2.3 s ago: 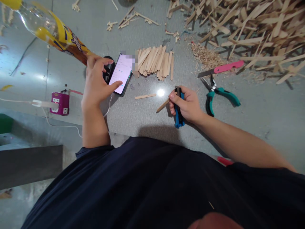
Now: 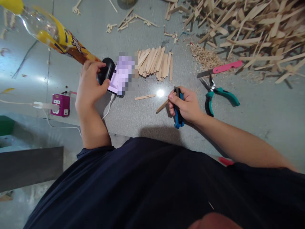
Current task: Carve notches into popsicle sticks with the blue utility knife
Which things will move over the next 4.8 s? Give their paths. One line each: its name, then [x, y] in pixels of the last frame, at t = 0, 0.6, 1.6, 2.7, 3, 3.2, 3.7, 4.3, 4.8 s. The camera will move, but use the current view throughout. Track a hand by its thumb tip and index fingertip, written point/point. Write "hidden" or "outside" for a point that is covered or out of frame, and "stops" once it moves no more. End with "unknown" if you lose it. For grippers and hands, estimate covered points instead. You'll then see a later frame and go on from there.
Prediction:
wooden popsicle stick: [163, 106] [164, 105] [163, 106] [163, 106] [167, 109] [167, 106] [168, 99] [166, 103] [166, 107]
left hand: [107, 83]/[105, 66] [109, 82]/[106, 67] [111, 92]/[109, 70] [114, 82]/[108, 64] [154, 99]/[153, 99] [172, 111]/[167, 117] [167, 103]/[162, 112] [162, 105]/[154, 114] [161, 109]/[151, 115]

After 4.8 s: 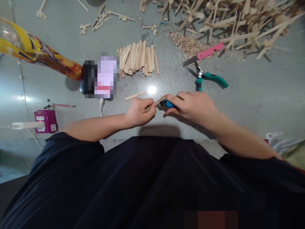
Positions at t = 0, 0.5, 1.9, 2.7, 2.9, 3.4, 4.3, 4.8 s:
blue and black utility knife: [168, 104] [169, 103] [174, 103] [184, 98] [185, 98] [181, 98] [171, 108] [182, 98]
wooden popsicle stick: [159, 101] [157, 102] [164, 104] [145, 83] [144, 86] [146, 79] [145, 82] [155, 87]
wooden popsicle stick: [135, 95] [135, 95] [135, 95] [135, 95] [135, 95] [146, 92] [160, 102] [163, 99]
left hand: [154, 105]/[145, 113] [154, 106]/[147, 113] [163, 108]/[155, 119] [143, 95]/[135, 95] [132, 97]/[134, 93] [139, 98]/[139, 95] [161, 101]/[142, 101] [153, 94]/[150, 104]
right hand: [163, 112]/[167, 98] [163, 111]/[170, 98] [159, 105]/[163, 107] [168, 89]/[177, 99] [169, 89]/[177, 99] [164, 92]/[174, 101] [151, 113]/[160, 105] [160, 103]/[168, 105]

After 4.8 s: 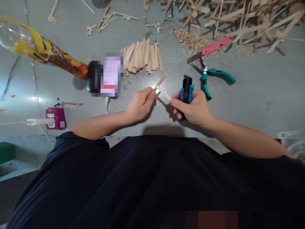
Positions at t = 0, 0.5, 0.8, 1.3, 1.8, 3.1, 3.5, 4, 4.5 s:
blue and black utility knife: [186, 94] [184, 96] [184, 97] [183, 99] [182, 99] [194, 92] [189, 108] [178, 120] [177, 121]
wooden popsicle stick: [158, 85] [163, 94] [164, 94] [168, 103] [163, 102] [163, 99] [162, 101] [164, 101] [164, 103]
wooden popsicle stick: [166, 96] [165, 96] [164, 97] [166, 106] [162, 104] [172, 92] [170, 95] [164, 104] [163, 106]
left hand: [157, 91]/[154, 102] [161, 97]/[160, 103] [167, 98]/[163, 103] [168, 110]/[166, 112] [170, 112]/[164, 114] [168, 106]/[163, 111] [167, 106]/[162, 112] stops
right hand: [164, 100]/[172, 102] [162, 101]/[171, 102] [163, 101]/[170, 103] [165, 103]/[171, 106] [163, 106]/[172, 111] [174, 95]/[178, 100] [172, 106]/[173, 105] [170, 114]/[168, 112] [167, 115]/[166, 113]

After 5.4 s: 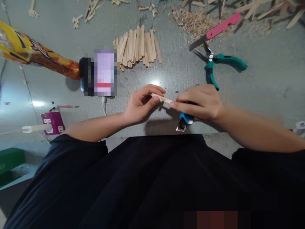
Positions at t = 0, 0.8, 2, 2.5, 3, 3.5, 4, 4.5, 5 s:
blue and black utility knife: [185, 119] [184, 110] [193, 108] [191, 115] [186, 112] [185, 112] [191, 102] [200, 89] [187, 94]
wooden popsicle stick: [161, 100] [160, 94] [160, 98] [161, 101] [161, 94] [164, 96] [161, 92] [164, 98] [164, 98]
wooden popsicle stick: [164, 99] [162, 93] [162, 96] [161, 100] [161, 93] [161, 100] [166, 97] [171, 94] [164, 98]
left hand: [164, 96]/[160, 98] [162, 92]/[161, 90] [161, 96]/[162, 97] [163, 106]/[162, 101] [159, 95]/[159, 93] [163, 108]/[160, 106] [163, 103]/[158, 105] stops
right hand: [172, 109]/[171, 109] [172, 107]/[165, 105] [173, 106]/[167, 105] [170, 118]/[166, 108] [168, 110]/[163, 104] [167, 110]/[167, 107] unknown

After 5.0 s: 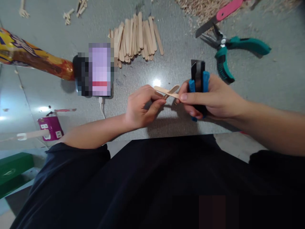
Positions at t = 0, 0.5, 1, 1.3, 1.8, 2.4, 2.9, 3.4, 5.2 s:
blue and black utility knife: [198, 87] [194, 88] [203, 80] [202, 81] [203, 76] [197, 79] [196, 80] [194, 81] hidden
wooden popsicle stick: [169, 94] [169, 93] [170, 97] [170, 106] [167, 97] [164, 94] [162, 94] stops
wooden popsicle stick: [169, 93] [166, 96] [171, 98] [173, 105] [173, 89] [164, 87] stops
left hand: [166, 101]/[163, 104] [167, 103]/[164, 103] [168, 105]/[166, 104] [171, 113]/[167, 114] [174, 104]/[167, 104] [176, 105]/[166, 98] [173, 97]/[169, 92] [174, 99]/[170, 95] [172, 97]/[163, 102]
right hand: [171, 99]/[182, 103] [170, 101]/[179, 105] [174, 99]/[181, 99] [174, 100]/[180, 98] [177, 81]/[183, 82] [168, 90]/[180, 93] [167, 97]/[179, 95] [166, 96]/[178, 95] unknown

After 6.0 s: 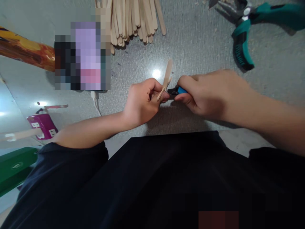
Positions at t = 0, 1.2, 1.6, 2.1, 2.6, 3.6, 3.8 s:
wooden popsicle stick: [166, 80] [167, 77] [166, 78] [168, 78] [165, 79] [165, 75] [165, 74]
left hand: [171, 91]/[161, 98] [175, 91]/[160, 98] [172, 92]/[160, 98] [171, 91]/[160, 98] [169, 94]/[157, 99] [184, 88]/[157, 97] [183, 88]/[158, 97]

